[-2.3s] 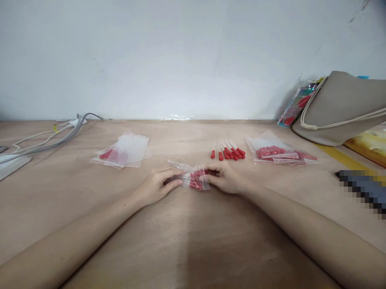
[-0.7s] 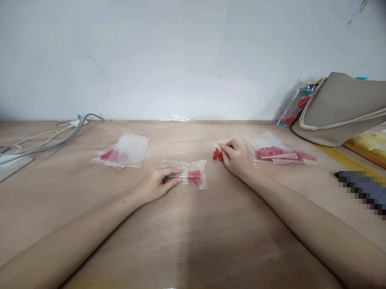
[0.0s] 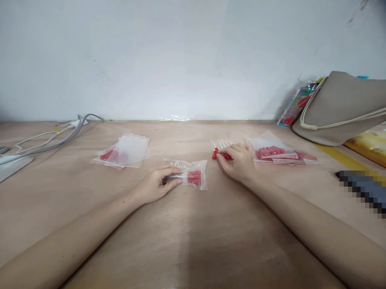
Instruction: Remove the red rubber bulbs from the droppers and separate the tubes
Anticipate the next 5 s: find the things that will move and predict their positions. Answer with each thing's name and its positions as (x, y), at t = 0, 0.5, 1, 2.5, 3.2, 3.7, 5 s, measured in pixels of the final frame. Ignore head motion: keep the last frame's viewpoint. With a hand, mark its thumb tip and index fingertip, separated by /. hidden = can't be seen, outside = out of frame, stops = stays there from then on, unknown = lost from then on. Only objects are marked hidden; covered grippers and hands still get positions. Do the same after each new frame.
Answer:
clear zip bag: (189, 174) (188, 174) (186, 175) (186, 172) (184, 179) (184, 179) (143, 146)
small bunch of red-bulb droppers: (189, 177) (190, 177) (194, 177) (228, 129) (209, 149) (212, 152) (212, 151)
left hand: (180, 180)/(183, 173) (181, 180)/(188, 171) (181, 183)/(188, 168) (179, 191)/(190, 178) (198, 154)/(199, 149) (206, 151)/(208, 144) (136, 142)/(131, 142)
right hand: (219, 156)/(219, 157) (197, 183)/(200, 177) (199, 184)/(199, 176) (232, 134)/(231, 129) (208, 155)/(206, 157) (228, 149)/(226, 147) (204, 181)/(199, 174)

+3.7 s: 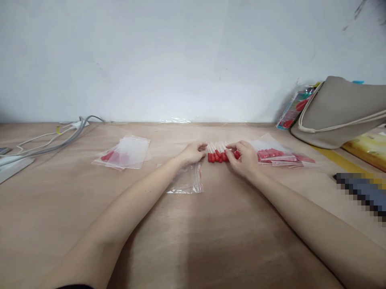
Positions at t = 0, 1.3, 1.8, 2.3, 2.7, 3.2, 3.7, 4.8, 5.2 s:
clear zip bag: (185, 181) (144, 147) (134, 152) stops
clear zip bag: (109, 156) hidden (110, 157) (90, 133) (184, 168) (186, 170) (187, 169) (190, 188) (194, 192)
left hand: (206, 153)/(208, 146) (136, 144)/(132, 144) (117, 150)/(106, 154) (86, 120)/(80, 120) (175, 162)/(181, 160) (194, 185)/(195, 177) (192, 182)/(192, 184) (185, 175)/(189, 173) (183, 207)/(195, 181)
right hand: (227, 151)/(226, 150) (204, 183)/(199, 176) (204, 182)/(200, 177) (204, 183)/(200, 178) (204, 183)/(198, 171) (202, 180)/(201, 181) (204, 178)/(205, 180) (207, 192)/(207, 195) (208, 185)/(202, 179)

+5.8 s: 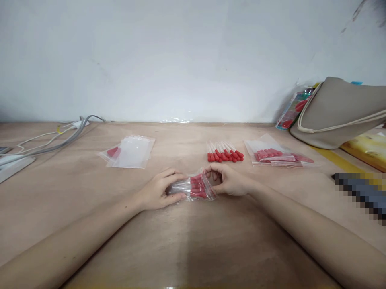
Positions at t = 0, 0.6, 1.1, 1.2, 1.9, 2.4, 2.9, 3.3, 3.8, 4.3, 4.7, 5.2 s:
clear zip bag: (192, 187) (192, 185) (192, 180) (192, 179) (192, 180) (192, 180) (189, 181) (190, 182) (192, 181) (190, 183) (186, 185) (183, 187)
small bunch of red-bulb droppers: (192, 182) (195, 181) (211, 161) (227, 146) (233, 151) stops
small bunch of red-bulb droppers: (193, 192) (193, 190) (191, 184) (191, 184) (192, 184) (192, 184) (193, 182) (196, 178) (208, 170) (231, 147) (206, 145) (200, 153)
left hand: (184, 195)/(190, 178) (184, 190)/(188, 176) (182, 188)/(186, 174) (182, 187)/(186, 174) (182, 187)/(187, 174) (182, 187)/(187, 173) (183, 184)/(185, 175) (183, 188)/(187, 172) (181, 191)/(188, 171) (178, 196)/(190, 175) (184, 191)/(192, 183) (188, 199)/(201, 187)
right hand: (206, 195)/(200, 180) (201, 184)/(197, 177) (219, 161)/(215, 156) (234, 146)/(230, 143) (231, 152)/(227, 150) (223, 157)/(224, 155) (202, 194)/(196, 184) (202, 184)/(198, 182) (214, 171)/(209, 166) (239, 141)/(236, 140) (209, 148)/(204, 146) (200, 159)/(200, 159)

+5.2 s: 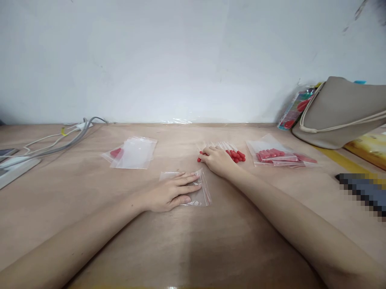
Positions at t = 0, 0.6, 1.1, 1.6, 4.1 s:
clear zip bag: (186, 188) (186, 188) (186, 188) (184, 189) (135, 156)
clear zip bag: (115, 154) (115, 154) (115, 154) (115, 154) (150, 143)
left hand: (190, 199)/(204, 187) (190, 200)/(204, 187) (189, 200)/(202, 186) (186, 165)/(187, 156) (139, 133)/(134, 134)
right hand: (202, 160)/(202, 159) (199, 156)/(200, 156) (200, 163)/(197, 161) (208, 194)/(201, 187) (215, 181)/(211, 169)

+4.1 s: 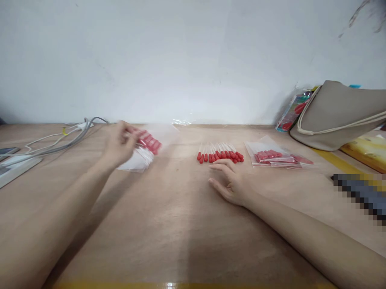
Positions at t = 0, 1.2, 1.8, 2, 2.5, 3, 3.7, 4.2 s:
clear zip bag: (151, 143) (210, 202) (214, 209) (217, 211) (218, 212) (209, 200) (206, 189) (209, 187)
left hand: (139, 133)/(134, 134) (204, 194)/(201, 187) (204, 191)/(203, 193) (205, 189)/(199, 194) (198, 188)/(202, 189) (191, 183)/(189, 188) (194, 186)/(199, 183) (197, 197)/(205, 188)
right hand: (213, 181)/(210, 169) (204, 182)/(194, 183) (205, 186)/(201, 192) (204, 186)/(197, 189) (201, 187)/(200, 190) (208, 190)/(206, 193) (216, 195)/(212, 187) (215, 193)/(213, 185)

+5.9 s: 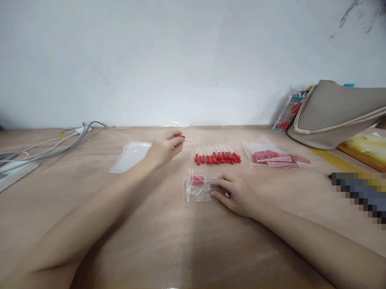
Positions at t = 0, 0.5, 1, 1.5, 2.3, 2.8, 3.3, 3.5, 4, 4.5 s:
small bunch of red-bulb droppers: (182, 137) (204, 153) (203, 156) (202, 156) (202, 156) (202, 156) (202, 156) (202, 156) hidden hidden
small bunch of red-bulb droppers: (202, 181) (202, 180) (202, 180) (202, 179) (199, 183) (193, 183) (168, 130) (201, 143) (204, 154) (202, 155)
left hand: (183, 143)/(184, 143) (205, 157)/(212, 154) (202, 167)/(204, 152) (190, 187)/(198, 184) (194, 186)/(194, 183) (193, 189)/(197, 183) (165, 134)/(166, 128) (198, 149)/(201, 149) (208, 162)/(206, 158) (183, 205)/(195, 183)
right hand: (214, 193)/(210, 186) (214, 194)/(211, 187) (214, 193)/(211, 187) (214, 194)/(210, 179) (216, 197)/(208, 181) (216, 195)/(208, 180) (216, 195)/(209, 181) (216, 195)/(208, 181) (216, 196)/(208, 182) (214, 201)/(208, 178)

